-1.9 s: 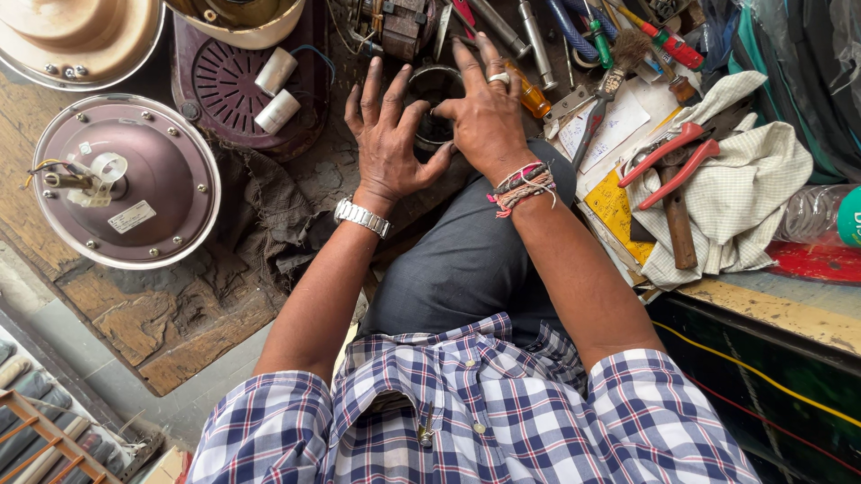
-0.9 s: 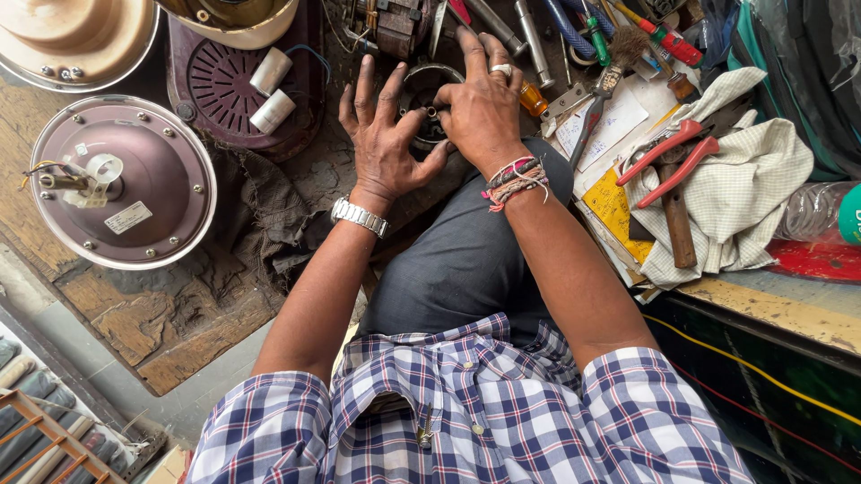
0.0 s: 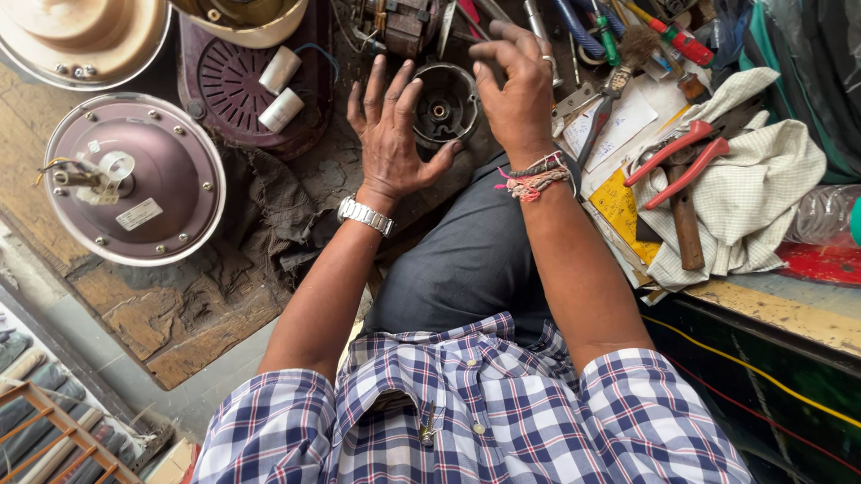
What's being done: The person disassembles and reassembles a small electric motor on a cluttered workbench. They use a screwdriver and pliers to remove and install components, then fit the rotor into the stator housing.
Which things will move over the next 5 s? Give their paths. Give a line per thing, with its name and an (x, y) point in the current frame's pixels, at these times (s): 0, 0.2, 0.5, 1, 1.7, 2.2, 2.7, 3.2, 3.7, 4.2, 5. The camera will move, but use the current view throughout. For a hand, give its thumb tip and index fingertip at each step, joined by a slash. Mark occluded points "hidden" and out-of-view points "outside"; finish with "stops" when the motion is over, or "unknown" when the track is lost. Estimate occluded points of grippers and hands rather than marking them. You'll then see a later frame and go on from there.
dark greasy rag: (282, 215) (282, 215) (282, 215) (321, 241) (323, 232) (327, 234) (333, 227) (335, 226) (366, 248) stops
red and green handled screwdriver: (683, 43) (683, 43) (683, 43) (683, 43) (683, 43) (683, 43) (683, 43) (669, 56) (690, 4) (496, 85) (404, 38)
left hand: (456, 141)/(417, 78) (457, 141)/(412, 76) (425, 152)/(383, 99) (312, 241)/(308, 229) (325, 231)/(320, 218) (325, 233)/(311, 227) (335, 239)/(309, 216) (334, 240)/(306, 210) (411, 157)/(384, 104) (483, 117)/(497, 61) (437, 74)/(424, 35)
right hand: (476, 69)/(475, 60) (482, 54)/(486, 49) (481, 68)/(468, 52) (345, 225)/(349, 223) (343, 224)/(346, 223) (348, 211)/(355, 214) (544, 74)/(533, 53) (682, 66)/(692, 45) (676, 58)/outside (516, 112)/(521, 55) (535, 112)/(547, 81)

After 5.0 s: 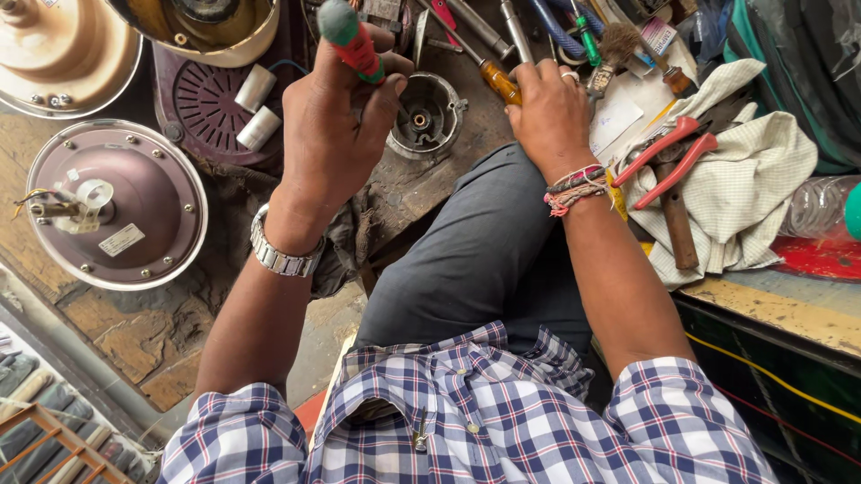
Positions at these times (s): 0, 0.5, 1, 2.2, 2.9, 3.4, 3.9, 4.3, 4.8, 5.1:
red and green handled screwdriver: (355, 47) (313, 86) (287, 111) (216, 184) (329, 88) (385, 67) (399, 66) (394, 51) (334, 73) (279, 127)
worn black handled paintbrush: (605, 70) (605, 70) (605, 70) (518, 40) (532, 57) stops
left hand: (396, 79)/(377, 42) (362, 102)/(338, 71) (355, 115)/(321, 89) (301, 152)/(273, 134) (390, 99)/(367, 72) (422, 90)/(407, 68) (428, 89)/(415, 69) (424, 73)/(407, 45) (377, 75)/(360, 58) (348, 113)/(321, 97)
right hand: (508, 110)/(517, 79) (612, 47)/(625, 30) (677, 83)/(696, 50) (479, 109)/(482, 84) (448, 108)/(445, 93) (439, 111)/(436, 101) (439, 109)/(438, 99) (445, 103)/(445, 94) (447, 104)/(450, 91) (419, 124)/(420, 98)

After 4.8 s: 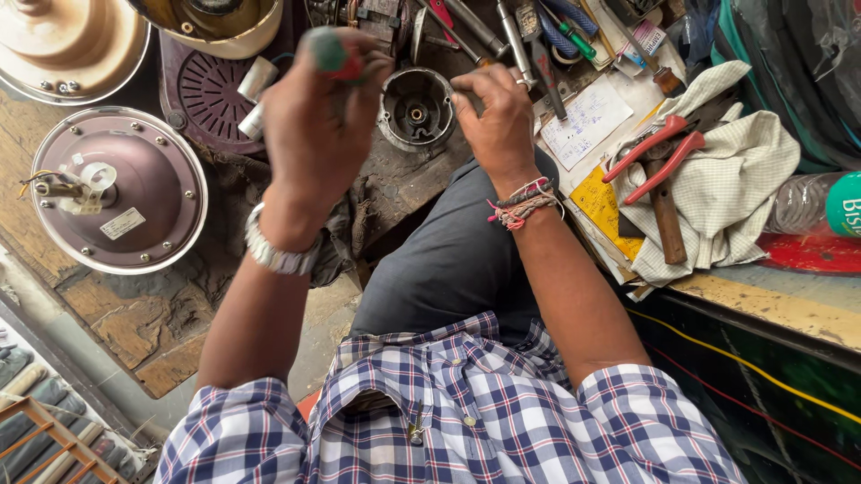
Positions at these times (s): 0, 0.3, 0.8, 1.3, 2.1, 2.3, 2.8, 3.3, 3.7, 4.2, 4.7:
red and green handled screwdriver: (339, 60) (284, 113) (292, 115) (310, 114) (293, 159) hidden hidden hidden hidden hidden hidden
orange handled screwdriver: (486, 65) (486, 65) (486, 65) (486, 65) (486, 65) (486, 65) (486, 65) (489, 69) (493, 72) (472, 117) (439, 109)
left hand: (383, 65)/(366, 47) (352, 103)/(324, 86) (357, 111)/(327, 84) (361, 116)/(339, 91) (285, 119)/(256, 96) (279, 104)/(285, 96) (275, 110)/(285, 95) (299, 106)/(305, 90) (327, 130)/(337, 111) (447, 153)/(417, 77) (416, 133)/(405, 83)
right hand: (453, 98)/(456, 84) (423, 117)/(425, 91) (418, 123)/(419, 102) (414, 114)/(419, 96) (443, 60)/(446, 35) (492, 33)/outside (514, 30)/(534, 0) (484, 82)/(481, 59) (491, 87)/(501, 57) (502, 92)/(486, 71) (548, 63)/(508, 71)

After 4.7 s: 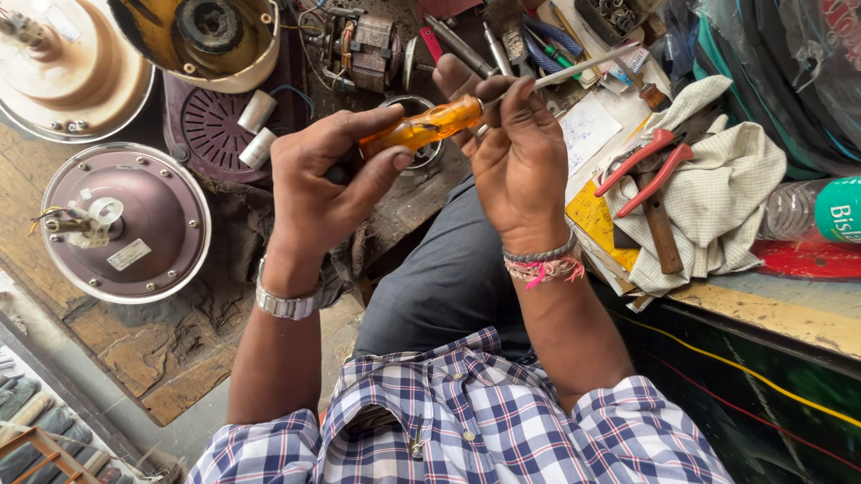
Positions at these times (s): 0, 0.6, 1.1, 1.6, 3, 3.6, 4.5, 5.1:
red and green handled screwdriver: hidden (267, 170) (268, 165) (269, 161) (287, 136) (296, 163) (361, 51) (371, 43)
orange handled screwdriver: (428, 126) (270, 85) (341, 121) (353, 118) (534, 67) (561, 64) (416, 77) (415, 76)
left hand: (411, 151)/(399, 105) (256, 102)/(252, 69) (337, 143)/(321, 104) (334, 139)/(320, 100) (339, 97)/(327, 66) (237, 119)/(265, 103) (408, 25)/(415, 44) (420, 22)/(425, 35)
right hand: (531, 83)/(495, 91) (531, 98)/(531, 76) (516, 111)/(520, 89) (548, 110)/(552, 79) (516, 80)/(556, 43) (539, 74)/(633, 17) (420, 99)/(462, 34) (412, 98)/(451, 28)

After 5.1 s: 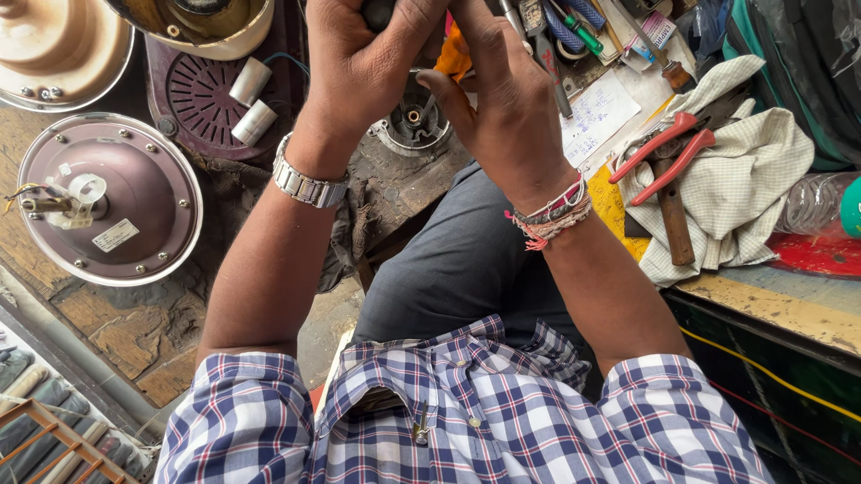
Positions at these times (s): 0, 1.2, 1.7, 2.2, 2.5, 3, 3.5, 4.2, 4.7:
red and green handled screwdriver: (379, 13) (385, 15) (381, 22) (383, 28) (388, 16) (401, 20) (385, 11) stops
orange handled screwdriver: (455, 51) (443, 39) (447, 41) (449, 57) (454, 48) (464, 53) (449, 43) (448, 37) (449, 32)
red handled pliers: (667, 148) (667, 148) (667, 148) (667, 148) (667, 148) (710, 131) (707, 133) (563, 132) (518, 104)
left hand: outside/(438, 6) (465, 64)/(445, 36) (453, 83)/(459, 26) (454, 101)/(461, 50) (457, 93)/(469, 40) (465, 96)/(473, 46) (455, 85)/(458, 34) (453, 85)/(461, 28) (452, 78)/(453, 25)
right hand: (422, 77)/outside (425, 81)/(476, 39) (445, 97)/(478, 64) (648, 92)/(663, 71) (609, 106)/(630, 86) (638, 149)/(710, 107) (719, 147)/(754, 135) (585, 155)/(553, 150) (548, 164)/(508, 134)

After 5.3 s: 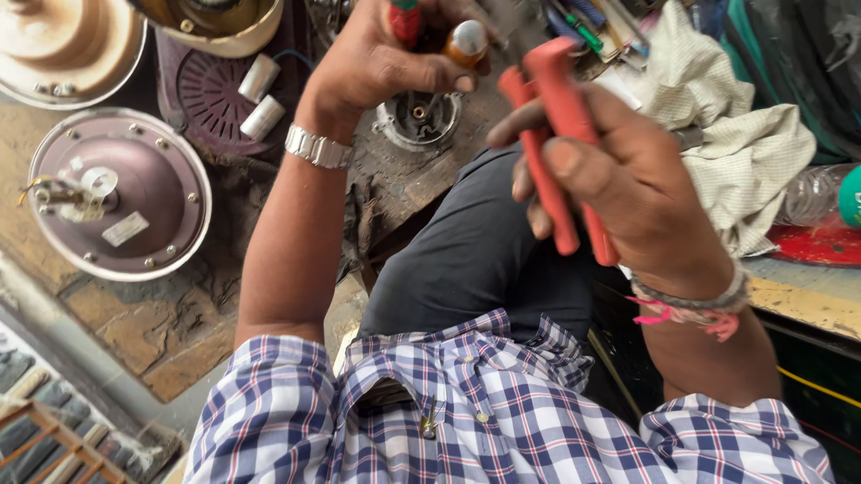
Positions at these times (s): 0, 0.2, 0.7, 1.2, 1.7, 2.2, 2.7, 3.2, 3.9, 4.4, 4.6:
red and green handled screwdriver: (405, 20) (408, 23) (412, 22) (413, 27) (412, 29) (409, 22) (409, 23) (420, 26) (402, 26) (381, 32) (377, 46)
orange handled screwdriver: (467, 44) (466, 47) (461, 51) (466, 50) (470, 50) (466, 50) (465, 47) (466, 58) (460, 45) (442, 26) (437, 35)
red handled pliers: (542, 94) (566, 61) (490, 43) (500, 48) (530, 63) hidden (570, 81) (499, 56) (647, 74) (664, 82) (663, 84)
left hand: (470, 86)/(471, 38) (470, 86)/(475, 39) (468, 89)/(473, 33) (472, 91)/(476, 45) (470, 93)/(476, 48) (470, 92)/(475, 47) (468, 92)/(472, 47) (470, 91)/(478, 33) (471, 85)/(470, 35) (465, 62)/(452, 19) (460, 67)/(439, 27)
right hand: (566, 143)/(520, 103) (577, 120)/(552, 69) (527, 79)/(524, 72) (524, 67)/(515, 59) (539, 66)/(521, 42) (571, 119)/(557, 112) (589, 109)/(580, 109) (504, 80)/(541, 79) (699, 124)/(659, 105) (710, 128)/(674, 113) (702, 129)/(667, 112)

